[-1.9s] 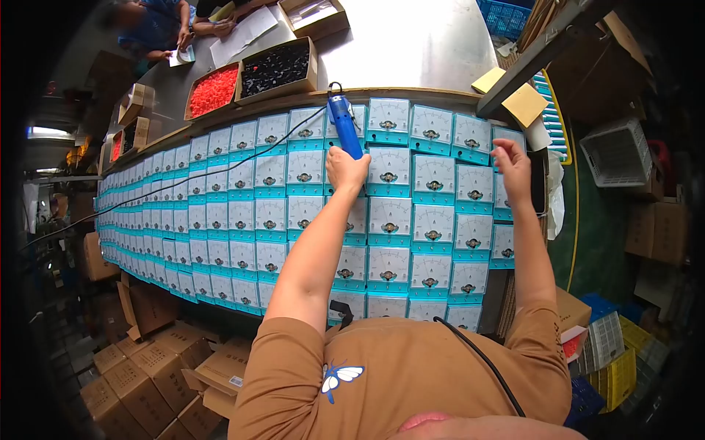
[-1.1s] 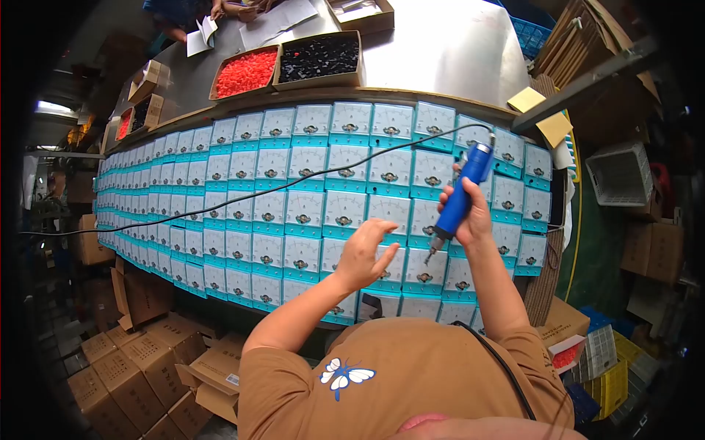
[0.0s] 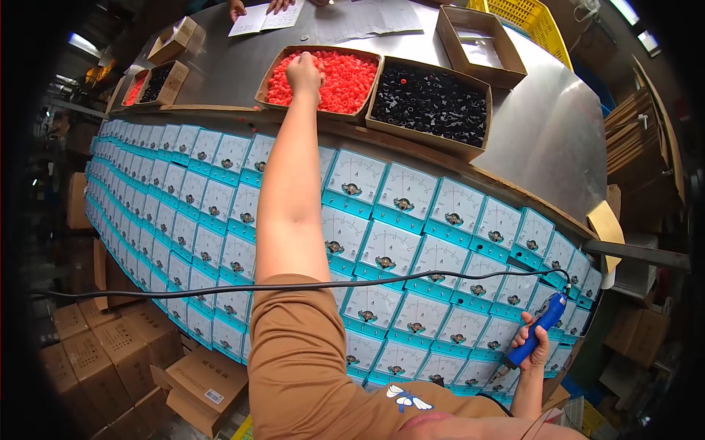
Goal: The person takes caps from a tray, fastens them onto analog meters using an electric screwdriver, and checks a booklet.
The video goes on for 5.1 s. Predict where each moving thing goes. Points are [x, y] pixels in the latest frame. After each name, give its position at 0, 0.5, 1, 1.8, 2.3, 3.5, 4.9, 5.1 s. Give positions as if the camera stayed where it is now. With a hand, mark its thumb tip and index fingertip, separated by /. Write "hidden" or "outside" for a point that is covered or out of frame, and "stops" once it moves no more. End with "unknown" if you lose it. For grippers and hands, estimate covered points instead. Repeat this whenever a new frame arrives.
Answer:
blue electric screwdriver: [535, 332] [540, 354] [578, 370] [572, 433] [580, 379] [550, 268] [567, 283] [560, 273]
handful of red caps: [308, 75] [318, 112] [418, 373] [498, 420] [506, 375] [468, 343] [473, 327] [472, 330]
left hand: [304, 52]/[315, 58] [317, 86]/[324, 85] [425, 361]/[436, 361] [512, 407]/[513, 409] [518, 359]/[515, 363] [473, 326]/[480, 328] [479, 309]/[488, 309] [479, 312]/[487, 312]
right hand: [540, 327]/[526, 315] [553, 340]/[543, 324] [595, 369]/[589, 351] [591, 424]/[578, 430] [598, 368]/[584, 359] [568, 260]/[536, 248] [585, 279]/[559, 264] [576, 267]/[550, 256]

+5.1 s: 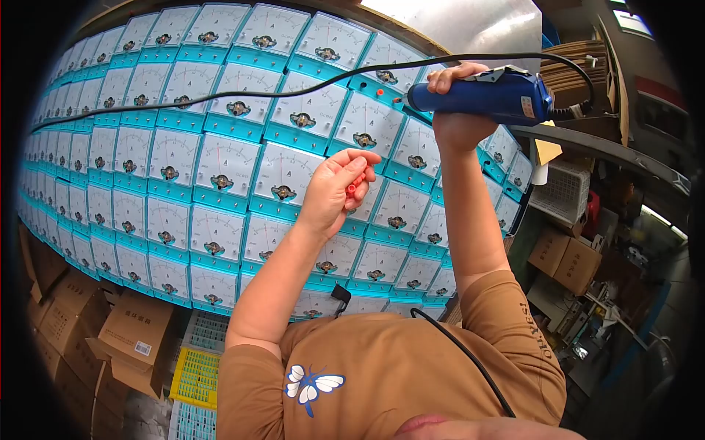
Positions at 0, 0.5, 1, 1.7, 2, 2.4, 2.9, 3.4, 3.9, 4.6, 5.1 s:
blue electric screwdriver: [479, 97] [509, 107] [537, 154] [516, 124] [546, 187] [549, 233] [543, 164] [516, 138] [550, 205] [542, 171] [546, 169]
handful of red caps: [355, 184] [364, 175] [393, 167] [394, 184] [412, 189] [428, 197] [409, 189] [409, 198] [434, 197] stops
left hand: [362, 155]/[376, 159] [369, 145]/[380, 151] [400, 137]/[411, 141] [403, 154]/[412, 169] [426, 159]/[432, 172] [443, 165]/[446, 176] [416, 161]/[428, 170] [422, 171]/[427, 184] [450, 173]/[455, 182] [439, 182]/[441, 190] unknown
right hand: [504, 92]/[461, 72] [539, 100]/[514, 78] [563, 152]/[542, 126] [533, 119]/[506, 97] [577, 177]/[568, 169] [582, 223]/[559, 217] [565, 167]/[545, 134] [532, 137]/[499, 114] [577, 198]/[562, 191] [554, 169]/[535, 150] [559, 167]/[543, 145]

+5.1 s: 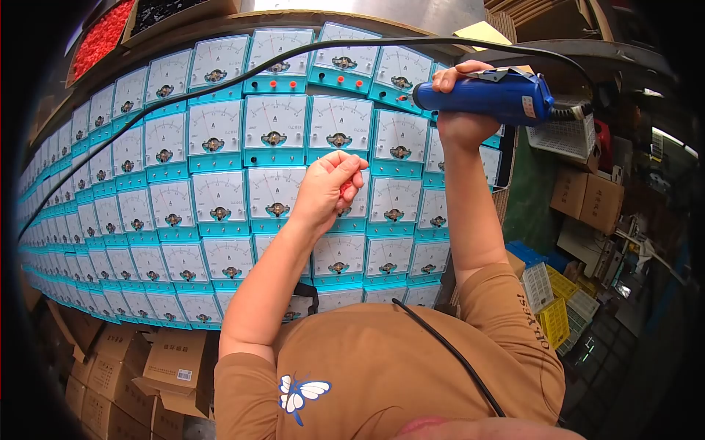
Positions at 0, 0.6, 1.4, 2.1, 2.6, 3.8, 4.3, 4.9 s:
blue electric screwdriver: [483, 96] [508, 111] [494, 108] [531, 179] [531, 144] [533, 189] [535, 142] [556, 175]
handful of red caps: [347, 180] [351, 176] [363, 182] [396, 185] [389, 192] [410, 196] [391, 193] [412, 190]
right hand: [501, 87]/[465, 67] [538, 103]/[517, 80] [517, 101]/[483, 82] [567, 171]/[542, 161] [551, 141]/[526, 113] [560, 181]/[540, 168] [547, 136]/[527, 120] [583, 175]/[574, 155]

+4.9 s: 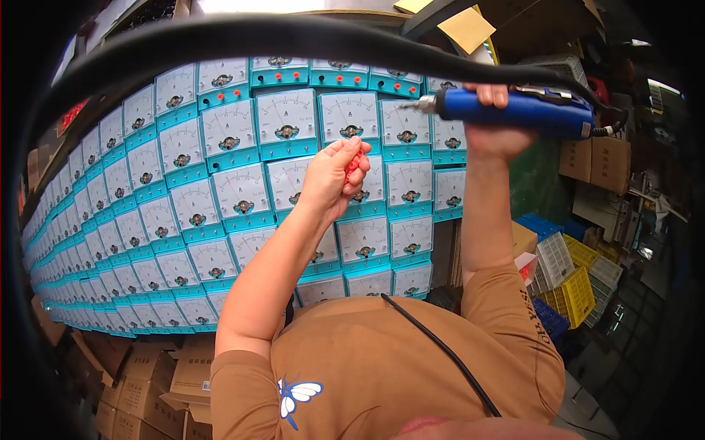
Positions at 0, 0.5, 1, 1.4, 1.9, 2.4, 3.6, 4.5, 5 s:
blue electric screwdriver: [510, 111] [530, 134] [517, 108] [519, 106] [529, 148] [529, 114] [534, 213] [524, 184] [529, 217]
handful of red caps: [354, 164] [364, 171] [364, 181] [375, 182] [399, 164] [380, 190] [403, 205] [390, 224] [414, 215]
left hand: [355, 137]/[366, 147] [371, 145]/[383, 148] [371, 156]/[380, 166] [387, 156]/[391, 167] [407, 138]/[418, 143] [392, 163]/[400, 174] [414, 179]/[421, 186] [401, 199]/[408, 208] [429, 187]/[430, 198]
right hand: [547, 105]/[522, 81] [551, 132]/[528, 102] [532, 100]/[510, 82] [542, 107]/[513, 86] [552, 138]/[526, 122] [547, 109]/[524, 92] [555, 202]/[537, 188] [541, 184]/[514, 160] [554, 209]/[527, 198]

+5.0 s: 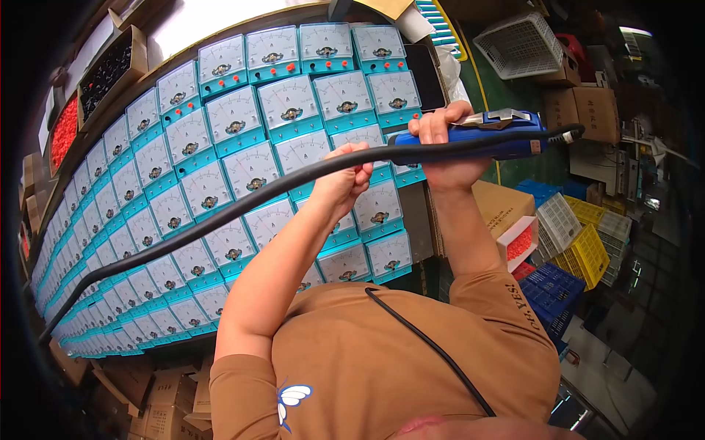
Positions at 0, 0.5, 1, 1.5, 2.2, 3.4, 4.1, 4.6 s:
blue electric screwdriver: [467, 140] [469, 121] [453, 116] [439, 137] [419, 106] [404, 107] [383, 127] [339, 104]
handful of red caps: [357, 175] [336, 179] [335, 182] [335, 177] [311, 185] [297, 188] [302, 185] [274, 187]
left hand: [365, 144]/[369, 154] [338, 155]/[349, 163] [342, 157]/[352, 162] [342, 144]/[347, 155] [320, 156]/[328, 162] [305, 159]/[316, 162] [301, 150]/[309, 163] [271, 167]/[284, 169]
right hand: [498, 125]/[455, 117] [492, 113]/[460, 94] [474, 111]/[437, 98] [466, 117]/[428, 115] [434, 93]/[399, 89] [418, 92]/[383, 86] [415, 99]/[369, 105] [361, 83]/[317, 89]

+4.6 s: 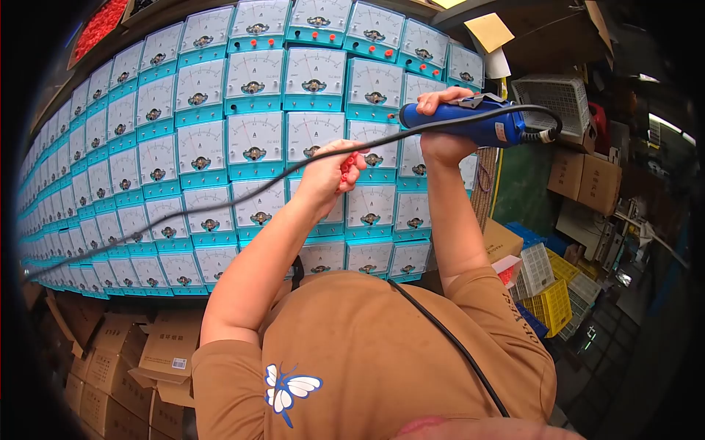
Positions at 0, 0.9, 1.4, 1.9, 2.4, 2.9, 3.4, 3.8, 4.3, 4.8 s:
blue electric screwdriver: [463, 120] [473, 135] [423, 110] [436, 110] [443, 113] [425, 119] [444, 125] [407, 99] [359, 104] [379, 116]
handful of red caps: [348, 164] [347, 163] [334, 171] [331, 173] [327, 174] [331, 173] [324, 166] [296, 165] [294, 168] [283, 176]
left hand: [353, 143]/[365, 150] [350, 133]/[364, 138] [341, 143]/[351, 152] [340, 146]/[346, 156] [336, 145]/[341, 156] [340, 145]/[345, 156] [328, 134]/[336, 147] [298, 138]/[312, 137] [296, 142]/[310, 145] [283, 144]/[299, 147]
right hand: [489, 113]/[448, 96] [506, 123]/[465, 102] [444, 103]/[407, 91] [466, 101]/[419, 86] [471, 110]/[427, 84] [449, 110]/[404, 98] [484, 106]/[443, 98] [441, 83]/[383, 64] [383, 87]/[331, 83] [424, 85]/[368, 87]

